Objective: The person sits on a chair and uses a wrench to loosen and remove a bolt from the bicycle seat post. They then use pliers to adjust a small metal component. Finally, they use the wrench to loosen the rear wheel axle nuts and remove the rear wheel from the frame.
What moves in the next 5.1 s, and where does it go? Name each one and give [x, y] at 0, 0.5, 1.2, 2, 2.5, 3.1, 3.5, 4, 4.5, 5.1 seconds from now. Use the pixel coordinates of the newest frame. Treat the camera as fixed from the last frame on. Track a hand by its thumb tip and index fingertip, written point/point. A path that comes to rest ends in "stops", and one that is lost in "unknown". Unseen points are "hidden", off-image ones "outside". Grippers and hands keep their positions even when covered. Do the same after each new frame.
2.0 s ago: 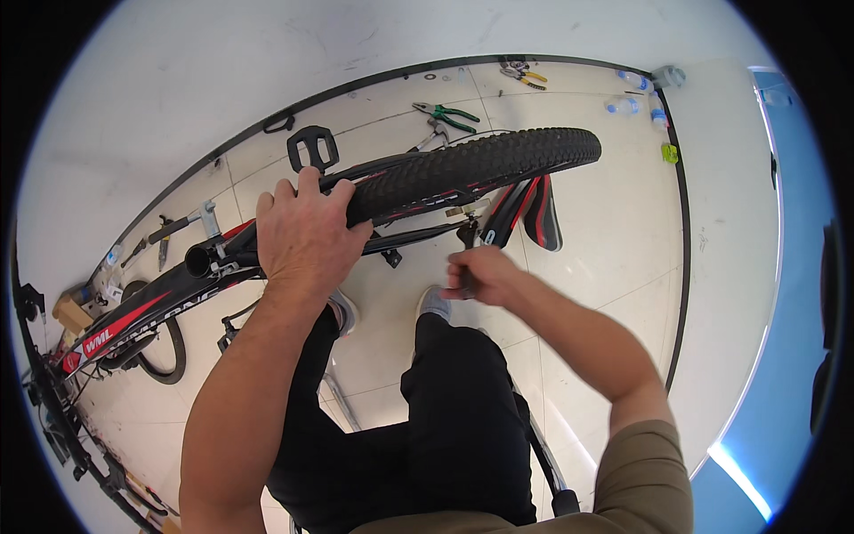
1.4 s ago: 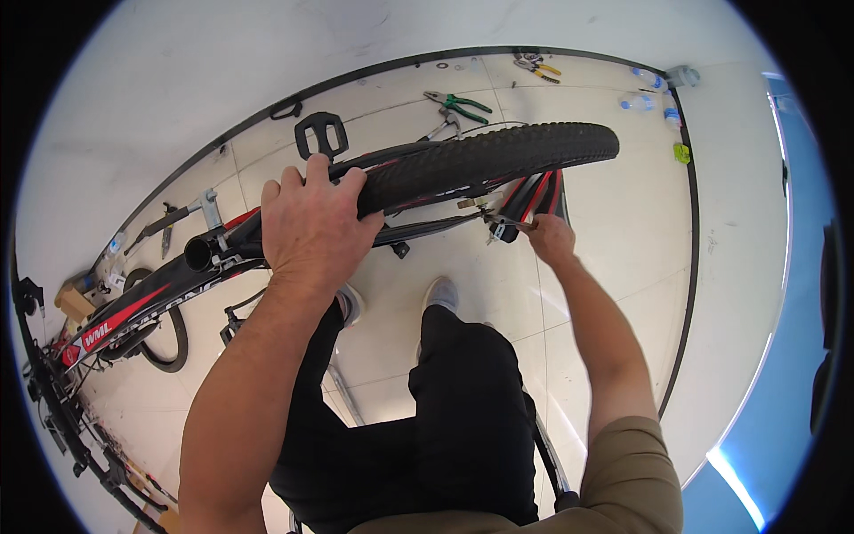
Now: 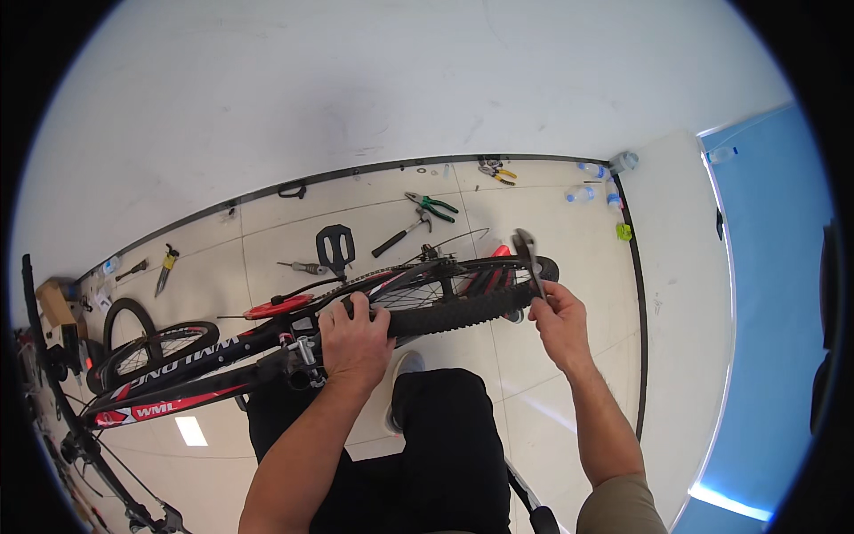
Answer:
black and red bicycle: [283, 340] [286, 345] [290, 354] [290, 355] [290, 357] stops
adjustable steel wrench: [532, 268] [493, 267] [472, 253] [481, 258] [485, 261] [479, 259] [473, 258] [450, 254] [481, 249] [451, 235]
left hand: [386, 340]/[377, 315] [391, 340]/[381, 320] [394, 340]/[389, 331] [396, 340]/[392, 337] [394, 341]/[390, 339] [395, 343]/[391, 339] [395, 342]/[391, 339] stops
right hand: [535, 299]/[529, 284] [512, 298]/[509, 283] [489, 255]/[489, 254] [503, 263]/[496, 259] [508, 267]/[498, 261] [493, 262]/[487, 257] [487, 262]/[486, 259] [459, 248]/[465, 250] [495, 234]/[491, 236] [446, 238]/[452, 238]

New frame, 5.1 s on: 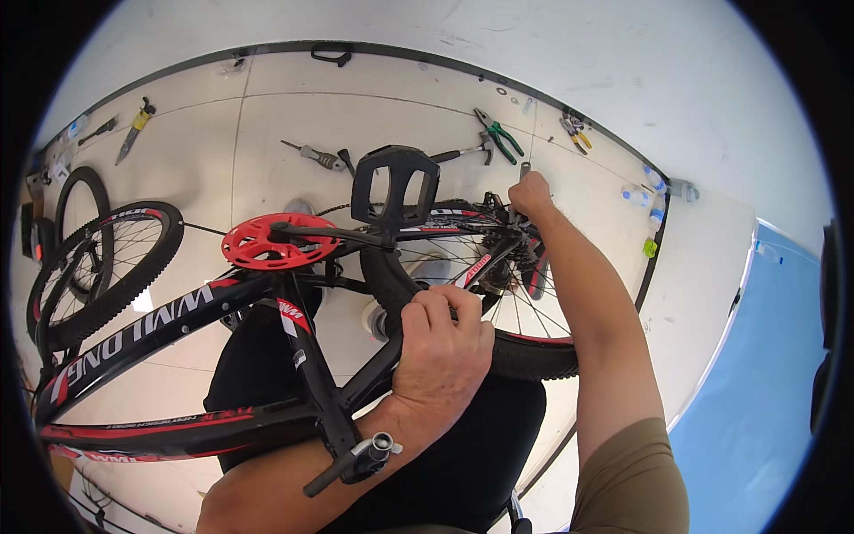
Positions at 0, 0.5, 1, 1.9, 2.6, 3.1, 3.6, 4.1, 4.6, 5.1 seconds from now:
adjustable steel wrench: [522, 191] [536, 188] [548, 177] [521, 219] [514, 234] [537, 228] [537, 207] [536, 210] [550, 229] [525, 204]
right hand: [515, 192]/[520, 195] [531, 190]/[534, 196] [530, 180]/[538, 188] [513, 225]/[513, 221] [507, 235]/[511, 231] [553, 220]/[544, 219] [540, 189]/[535, 188] [530, 200]/[535, 204] [542, 227]/[549, 228] [502, 219]/[521, 225]

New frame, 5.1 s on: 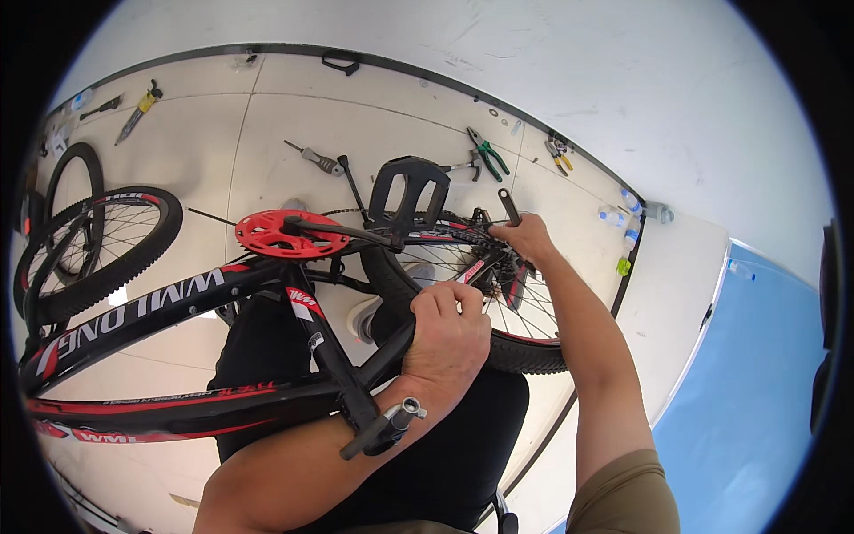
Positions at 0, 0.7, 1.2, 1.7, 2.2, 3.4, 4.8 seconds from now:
adjustable steel wrench: [514, 218] [514, 220] [514, 219] [513, 219] [503, 218] [551, 240] [519, 212]
right hand: [493, 230]/[509, 237] [501, 231]/[516, 234] [502, 232]/[518, 235] [504, 233]/[516, 233] [500, 232]/[512, 235] [561, 234]/[555, 233] [516, 203]/[513, 205]

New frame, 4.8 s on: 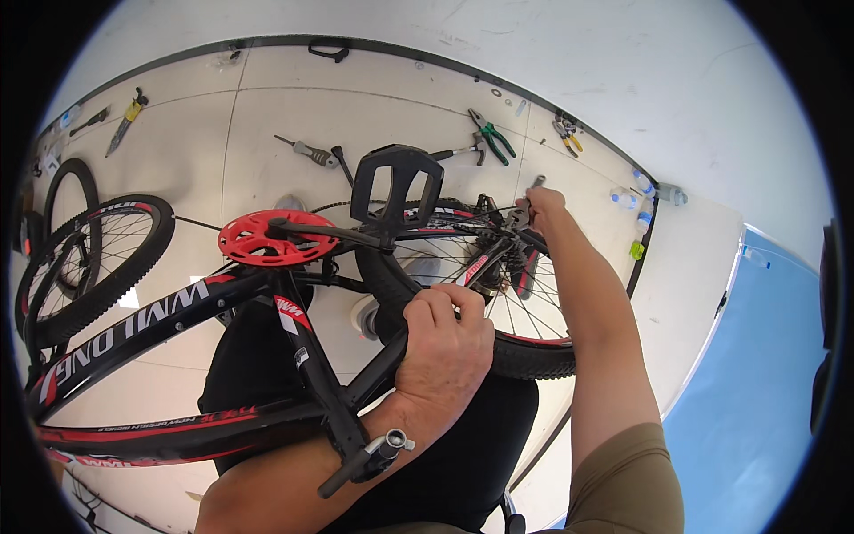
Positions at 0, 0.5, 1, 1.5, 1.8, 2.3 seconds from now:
adjustable steel wrench: [530, 200] [481, 157] [542, 199] [477, 182] [457, 205] [481, 204]
right hand: [527, 191]/[524, 194] [476, 168]/[484, 173] [531, 201]/[528, 207] [477, 194]/[488, 195] [467, 211]/[469, 209] [486, 215]/[495, 213]

